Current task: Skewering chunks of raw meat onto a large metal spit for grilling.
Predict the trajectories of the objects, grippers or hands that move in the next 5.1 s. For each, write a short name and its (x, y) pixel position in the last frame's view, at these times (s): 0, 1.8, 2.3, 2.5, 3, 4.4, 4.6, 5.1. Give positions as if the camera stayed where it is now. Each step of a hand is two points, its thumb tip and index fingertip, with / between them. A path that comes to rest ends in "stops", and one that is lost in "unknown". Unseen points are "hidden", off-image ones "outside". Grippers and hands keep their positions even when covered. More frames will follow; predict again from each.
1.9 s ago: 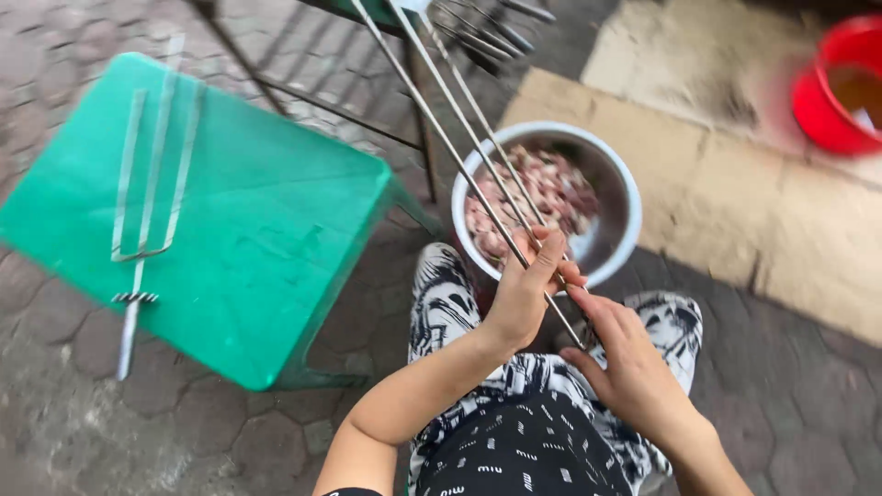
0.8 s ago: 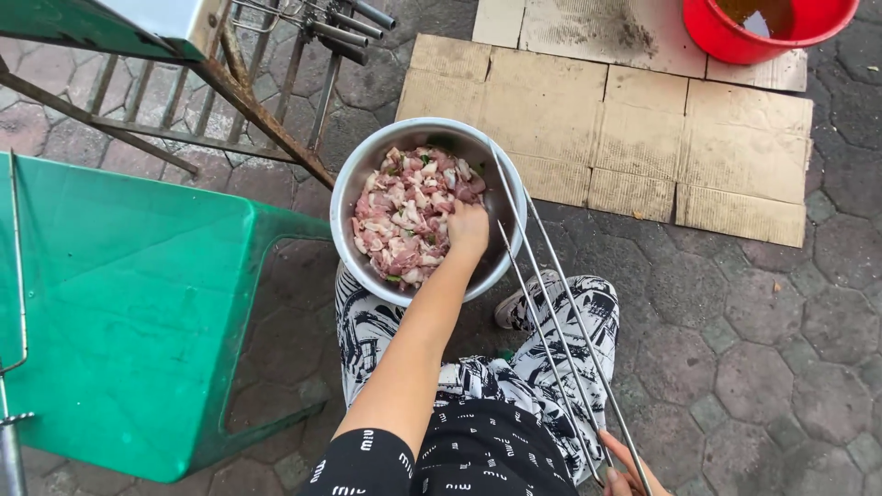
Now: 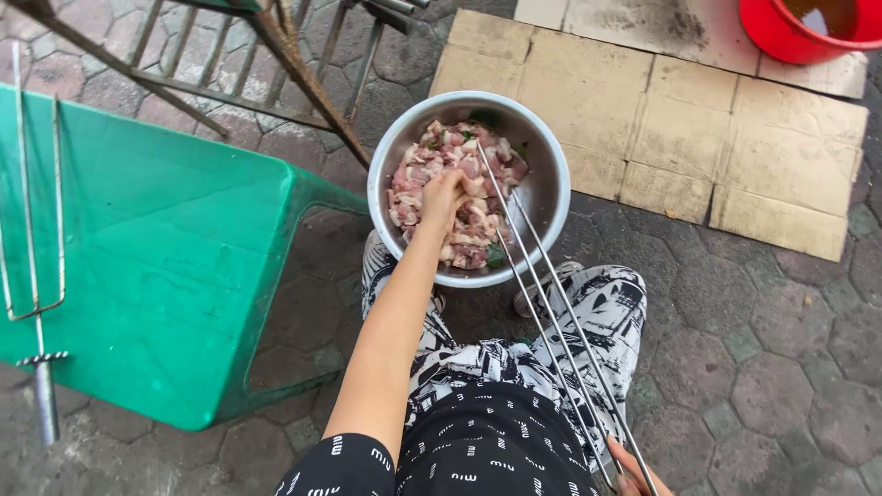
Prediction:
three-pronged metal spit: (558, 331) (539, 330) (539, 327) (539, 326) (533, 322) (592, 307) (580, 324) (556, 333)
pink and white raw meat chunk: hidden hidden (447, 154) (437, 144) (429, 130) (539, 143) (528, 175) (490, 196)
left hand: (459, 173)/(463, 175) (448, 164)/(459, 171) (439, 153)/(444, 145) (440, 148)/(443, 143) (433, 127)/(441, 127) (497, 196)/(492, 187) (490, 171)/(483, 176) (476, 184)/(470, 181)
right hand: (621, 474)/(617, 444) (616, 477)/(604, 446) (621, 473)/(608, 443) (624, 471)/(613, 444) (606, 454)/(598, 424) (623, 422)/(629, 379) (615, 447)/(620, 410) (619, 444)/(617, 428)

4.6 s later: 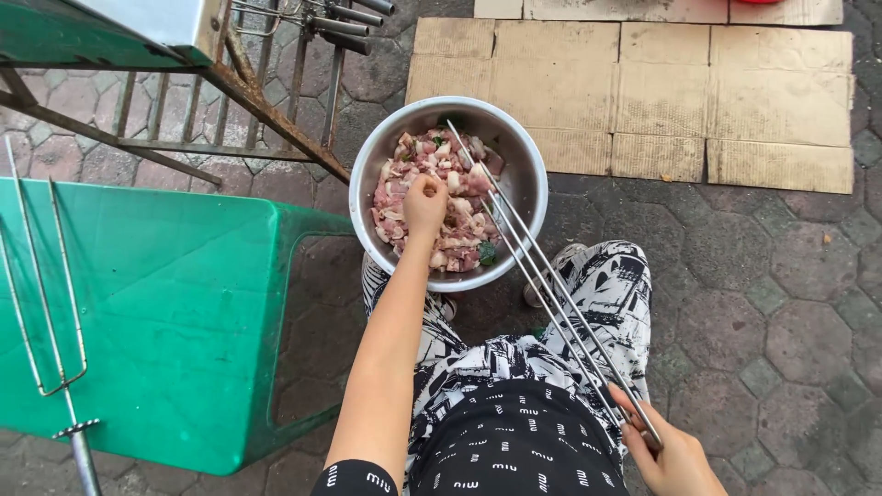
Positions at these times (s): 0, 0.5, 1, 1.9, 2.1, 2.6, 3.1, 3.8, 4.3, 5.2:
three-pronged metal spit: (562, 311) (549, 324) (555, 315) (546, 307) (545, 312) (553, 318) (559, 301) (550, 312) (561, 315) (562, 319)
pink and white raw meat chunk: (477, 179) (453, 207) (456, 216) (443, 215) (438, 217) (446, 218) (453, 199) (446, 214) (457, 210) (460, 214)
pink raw meat chunk: hidden (423, 198) (401, 166) (391, 182) (396, 183) (403, 188) hidden hidden hidden hidden
left hand: (444, 183)/(439, 189) (436, 198)/(430, 197) (400, 169)/(398, 159) (388, 184)/(401, 184) (397, 181)/(403, 173) (388, 174)/(391, 170) (415, 177)/(414, 169) (397, 168)/(395, 168) (417, 174)/(417, 167) (400, 178)/(400, 173)
right hand: (623, 428)/(621, 389) (634, 423)/(630, 407) (655, 401)/(666, 420) (635, 386)/(653, 400) (636, 392)/(648, 405) (650, 395)/(660, 414) (644, 386)/(653, 398) (651, 398)/(661, 415) (652, 402)/(661, 417) (650, 407)/(659, 422)

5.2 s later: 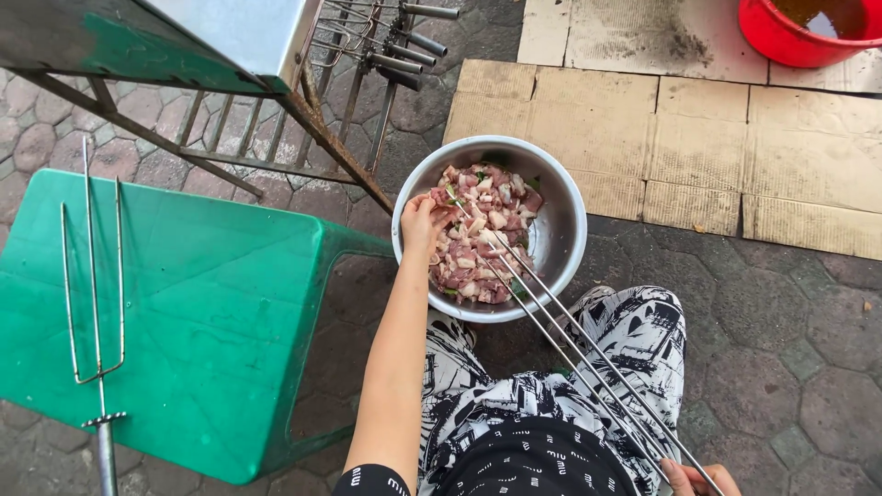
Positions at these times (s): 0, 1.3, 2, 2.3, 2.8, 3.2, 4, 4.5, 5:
three-pronged metal spit: (579, 355) (568, 351) (555, 352) (558, 348) (557, 338) (570, 342) (573, 346) stops
pink and white raw meat chunk: (485, 240) (471, 237) (457, 244) (461, 242) (459, 224) (476, 230) (479, 233) (473, 235) (473, 238)
pink raw meat chunk: (441, 201) (435, 209) (411, 197) (422, 199) (444, 208) (463, 217) hidden hidden hidden
left hand: (431, 199)/(431, 195) (435, 209)/(436, 201) (410, 203)/(412, 186) (412, 203)/(425, 189) (442, 221)/(432, 192) (446, 220)/(451, 211) (434, 196)/(429, 185) (439, 212)/(444, 204) (415, 191)/(423, 183)
right hand: (665, 457)/(674, 474) (659, 453)/(667, 470) (649, 458)/(656, 470) (655, 455)/(662, 469) (635, 432)/(646, 449) (655, 442)/(662, 454) (658, 450)/(665, 464) (656, 451)/(664, 463) (667, 461)/(677, 476)

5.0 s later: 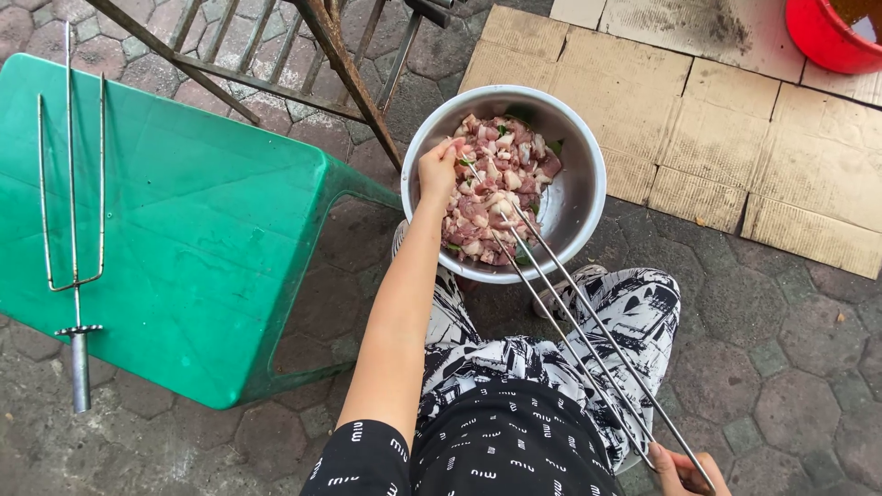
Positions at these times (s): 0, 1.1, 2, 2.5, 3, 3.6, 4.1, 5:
three-pronged metal spit: (582, 333) (599, 321) (574, 331) (602, 319) (585, 334) (589, 332) (590, 332) (586, 322)
pink and white raw meat chunk: (502, 205) (531, 189) (494, 203) (533, 186) (508, 202) (518, 202) (522, 202) (523, 190)
fatty raw meat chunk: hidden hidden hidden hidden (468, 162) (466, 148) (465, 134) (511, 165)
left hand: (453, 146)/(463, 138) (499, 182)/(487, 168) (458, 144)/(464, 137) (491, 170)/(486, 159) (477, 161)/(472, 162) (483, 184)/(484, 177) (468, 133)/(468, 133) (507, 154)/(509, 151)
right hand: (659, 448)/(665, 463) (660, 436)/(665, 449) (651, 443)/(656, 458) (661, 435)/(665, 449) (655, 447)/(660, 460) (662, 450)/(667, 462) (659, 449)/(664, 461) (652, 435)/(656, 447)

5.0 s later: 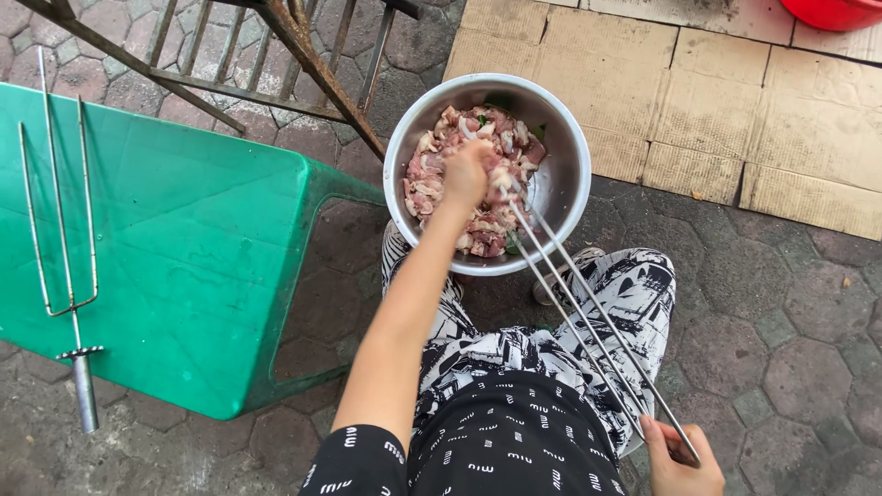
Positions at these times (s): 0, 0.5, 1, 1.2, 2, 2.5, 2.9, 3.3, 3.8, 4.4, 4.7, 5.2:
three-pronged metal spit: (579, 310) (599, 303) (583, 307) (589, 306) (627, 305) (605, 297) (575, 312) (573, 310) (586, 305) (590, 310) (577, 320) (573, 326)
pink and white raw meat chunk: (504, 182) (519, 170) (494, 174) (504, 168) (558, 160) (523, 152) (494, 191) (487, 198) (504, 178) (512, 186) (492, 201) (482, 208)
fatty raw meat chunk: (489, 158) hidden hidden hidden (538, 134) hidden hidden hidden hidden hidden hidden hidden
left hand: (484, 147)/(486, 144) (463, 183)/(470, 177) (447, 154)/(453, 150) (461, 174)/(462, 165) (415, 188)/(421, 182) (503, 155)/(509, 129) (466, 167)/(470, 166) (436, 141)/(440, 133) (466, 156)/(480, 148) (446, 192)/(450, 187) (447, 177)/(443, 176) (432, 145)/(435, 138)
right hand: (651, 420)/(656, 431) (667, 420)/(673, 433) (661, 426)/(665, 437) (668, 426)/(672, 438) (682, 412)/(689, 429) (672, 415)/(679, 426) (668, 407)/(675, 421) (662, 417)/(671, 432) (660, 418)/(668, 434) (663, 420)/(668, 433) (658, 432)/(666, 441) (656, 434)/(665, 447)

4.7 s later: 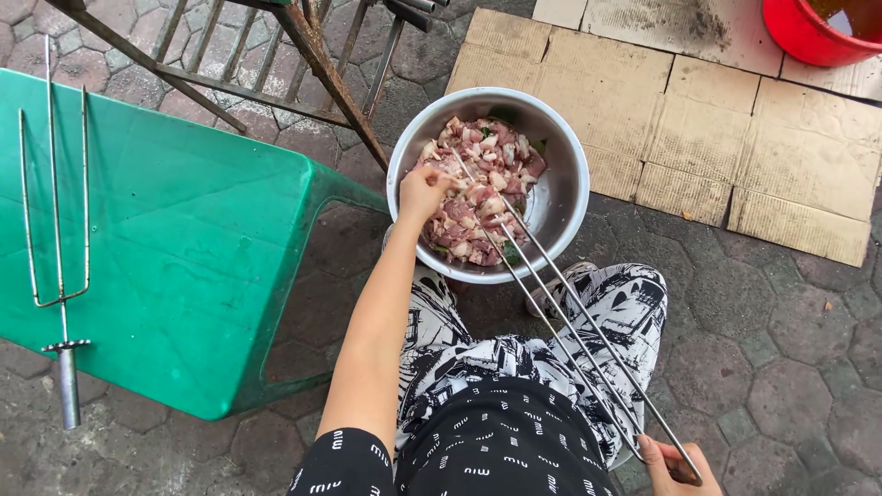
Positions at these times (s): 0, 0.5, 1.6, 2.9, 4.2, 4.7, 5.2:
pink and white raw meat chunk: (492, 208) (482, 214) (494, 181) (484, 209) stops
pale raw meat chunk: hidden hidden (462, 185) (433, 151) stops
left hand: (449, 182)/(445, 181) (436, 150)/(439, 143) (468, 198)/(467, 187) (434, 154)/(439, 143) (430, 156)/(433, 148) (443, 156)/(448, 150) (435, 149)/(438, 141)

